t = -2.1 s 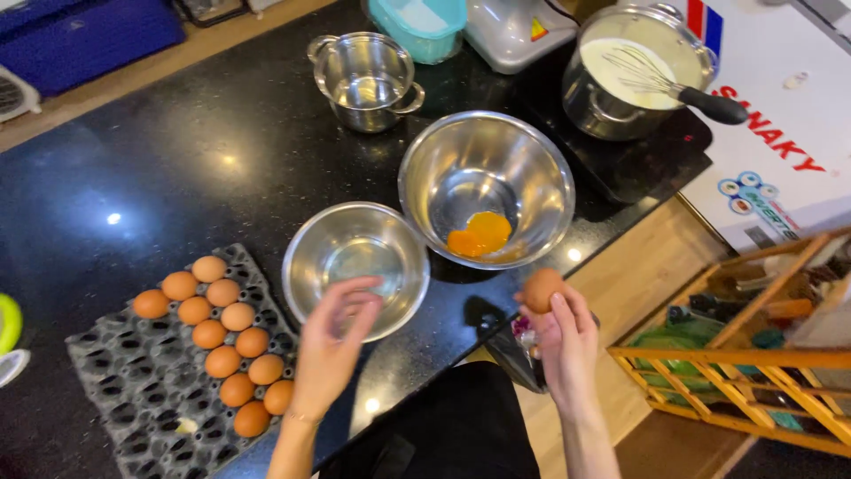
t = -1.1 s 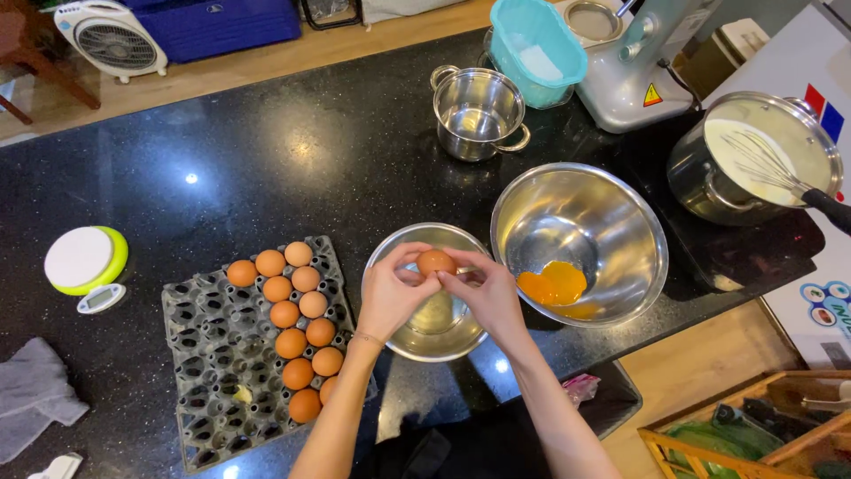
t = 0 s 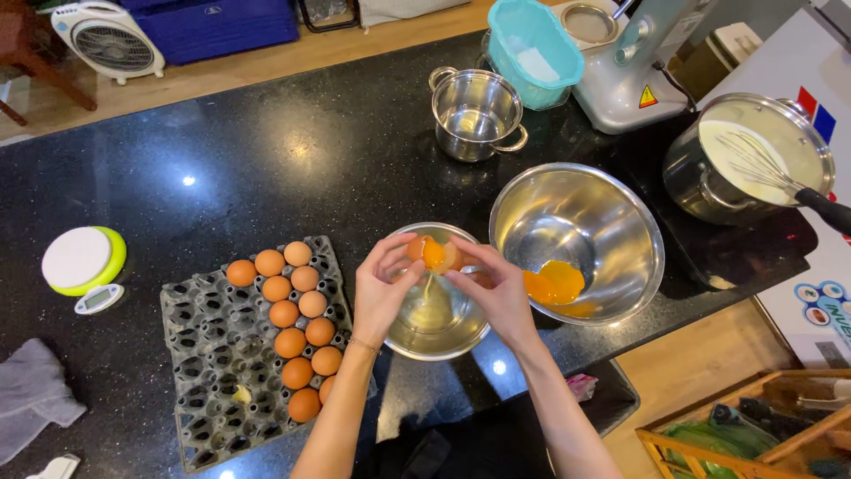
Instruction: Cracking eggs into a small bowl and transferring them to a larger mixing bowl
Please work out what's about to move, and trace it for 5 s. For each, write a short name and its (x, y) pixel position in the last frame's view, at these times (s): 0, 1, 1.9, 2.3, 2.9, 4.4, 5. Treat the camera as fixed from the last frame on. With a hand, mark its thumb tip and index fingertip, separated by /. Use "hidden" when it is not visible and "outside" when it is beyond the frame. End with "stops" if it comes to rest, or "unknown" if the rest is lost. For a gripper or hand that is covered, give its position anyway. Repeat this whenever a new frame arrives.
brown egg: (432, 253) (433, 250) (438, 251) (436, 252) (428, 249) (566, 244) (597, 263)
left hand: (425, 262)/(415, 232) (434, 272)/(413, 232) (442, 277)/(417, 238) (441, 275)/(413, 238) (429, 271)/(401, 235) (406, 295)/(388, 271) (587, 291)/(573, 251)
right hand: (445, 276)/(453, 239) (441, 275)/(454, 234) (449, 268)/(457, 234) (456, 268)/(449, 235) (451, 265)/(454, 232) (552, 259)/(583, 231) (604, 281)/(632, 248)

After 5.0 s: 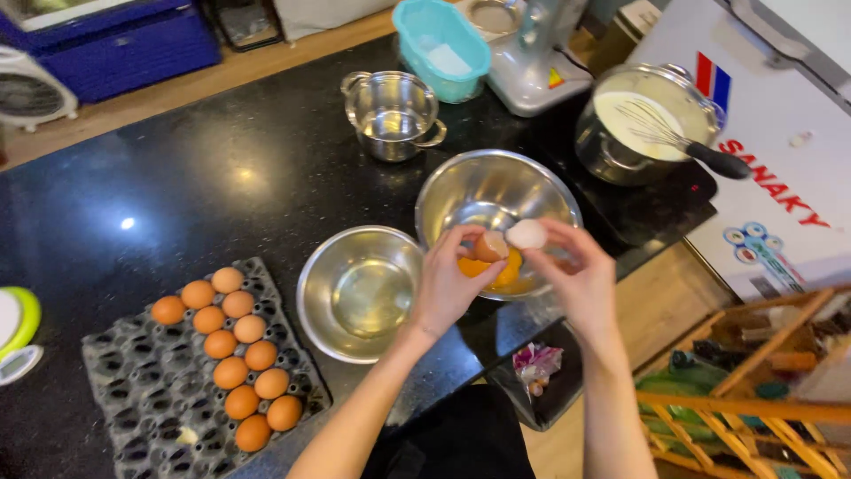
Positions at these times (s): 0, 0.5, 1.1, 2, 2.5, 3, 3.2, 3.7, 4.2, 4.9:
brown egg: (509, 239) (632, 354) hidden hidden hidden hidden hidden hidden hidden hidden
brown egg: (168, 310) (168, 310) (168, 310) (168, 310) (168, 310) (168, 310) (172, 308) (298, 328) (563, 354) (474, 322)
left hand: (504, 268)/(485, 232) (555, 324)/(533, 266) (389, 334)/(380, 315) (220, 363)/(199, 350) (196, 346)/(165, 332) (185, 313)/(162, 301) (192, 311)/(166, 298) (326, 349)/(284, 329) (395, 333)/(377, 308) (410, 311)/(417, 286)
right hand: (518, 255)/(538, 220) (633, 354)/(650, 348) (519, 351)/(522, 265) (332, 371)/(385, 238) (306, 378)/(420, 221) (305, 382)/(412, 239) (313, 388)/(418, 249) (361, 332)/(339, 307) (553, 361)/(582, 349) (491, 324)/(476, 306)

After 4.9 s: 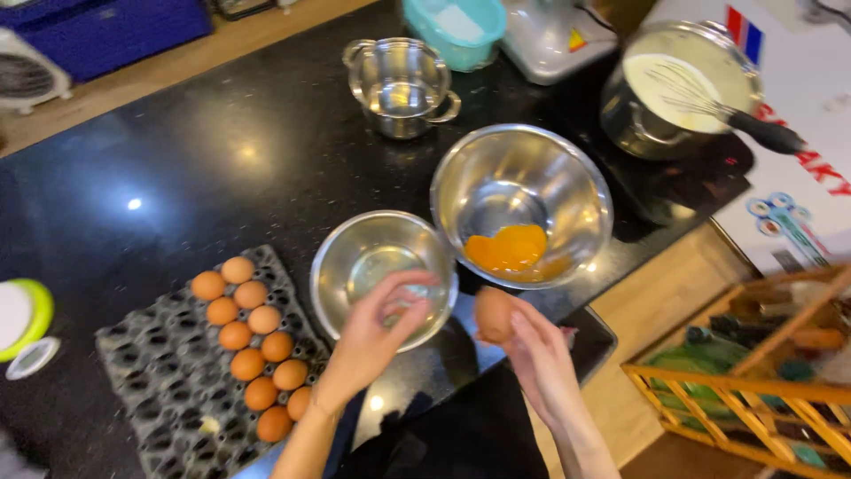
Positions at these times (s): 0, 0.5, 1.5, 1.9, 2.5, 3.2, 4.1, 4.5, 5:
brown egg: (495, 314) (365, 262) (358, 237) (356, 233) (345, 237) (353, 242) (344, 240) stops
left hand: (429, 307)/(435, 279) (372, 279)/(362, 246) (357, 248)/(339, 220) (358, 246)/(325, 220) (334, 251)/(300, 222) (374, 259)/(340, 231) (358, 256)/(324, 228) (360, 251)/(321, 217) (340, 253)/(301, 220)
right hand: (512, 316)/(495, 295) (370, 276)/(373, 245) (384, 252)/(383, 216) (383, 253)/(392, 216) (384, 250)/(394, 211) (389, 247)/(367, 221) (380, 255)/(365, 223) (377, 255)/(380, 217) (383, 245)/(392, 203)

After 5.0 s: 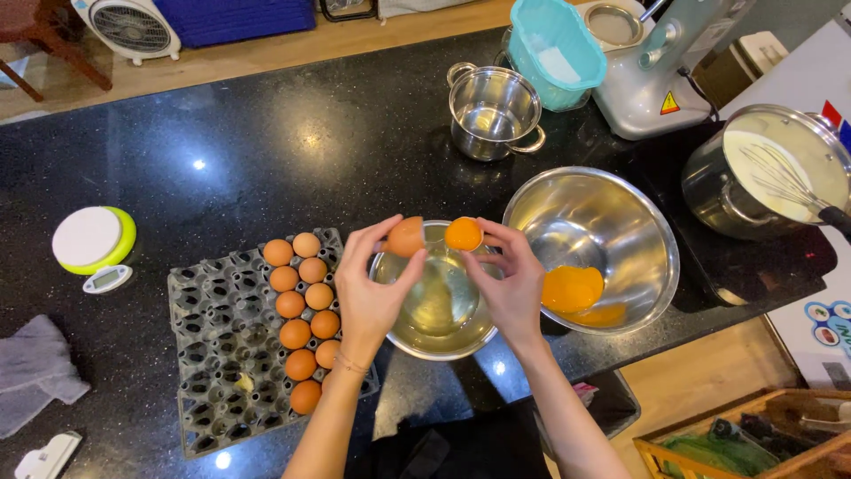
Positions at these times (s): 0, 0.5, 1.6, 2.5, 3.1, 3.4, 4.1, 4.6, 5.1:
brown egg: (435, 236) (435, 239) (436, 244) (433, 236) (461, 253) (462, 259) (516, 232) (430, 311) (471, 277)
left hand: (426, 252)/(399, 214) (442, 257)/(419, 221) (436, 260)/(412, 224) (419, 252)/(394, 216) (450, 296)/(457, 253) (463, 301)/(466, 260) (456, 341)/(429, 313) (439, 335)/(432, 302) (465, 305)/(438, 272)
right hand: (462, 254)/(481, 217) (466, 255)/(459, 230) (459, 267)/(463, 231) (464, 257)/(479, 219) (478, 257)/(487, 213) (474, 262)/(480, 218) (516, 253)/(533, 209) (580, 294)/(578, 270) (481, 292)/(500, 257)

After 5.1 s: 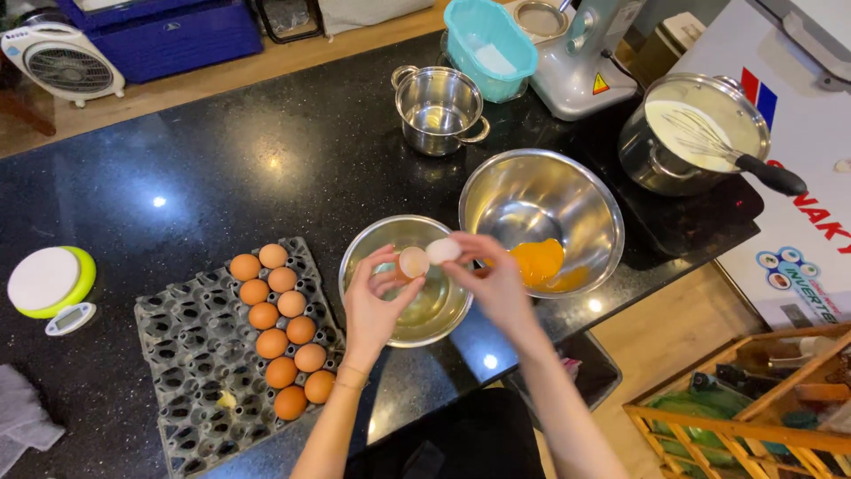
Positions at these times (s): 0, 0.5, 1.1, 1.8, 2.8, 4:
brown egg: (428, 257) (503, 282) hidden hidden hidden hidden
brown egg: (245, 266) (245, 266) (244, 264) (568, 342) (435, 261) (397, 253)
left hand: (426, 283)/(397, 257) (405, 311)/(380, 261) (260, 261)/(235, 259) (499, 354)/(478, 304) (440, 282)/(435, 239) (399, 262)/(388, 235)
right hand: (439, 269)/(453, 234) (521, 286)/(520, 268) (565, 310)/(583, 290) (559, 343)/(580, 331) (441, 270)/(440, 250) (402, 264)/(405, 235)

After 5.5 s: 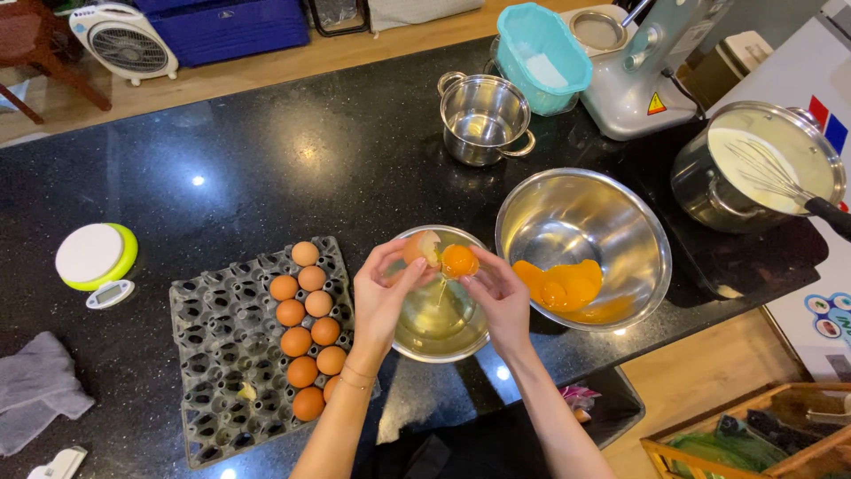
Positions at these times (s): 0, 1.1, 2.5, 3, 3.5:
left hand: (429, 261)/(415, 237) (444, 286)/(421, 244) (431, 275)/(409, 236) stops
right hand: (461, 279)/(475, 247) (460, 274)/(457, 239) (452, 267)/(461, 231) stops

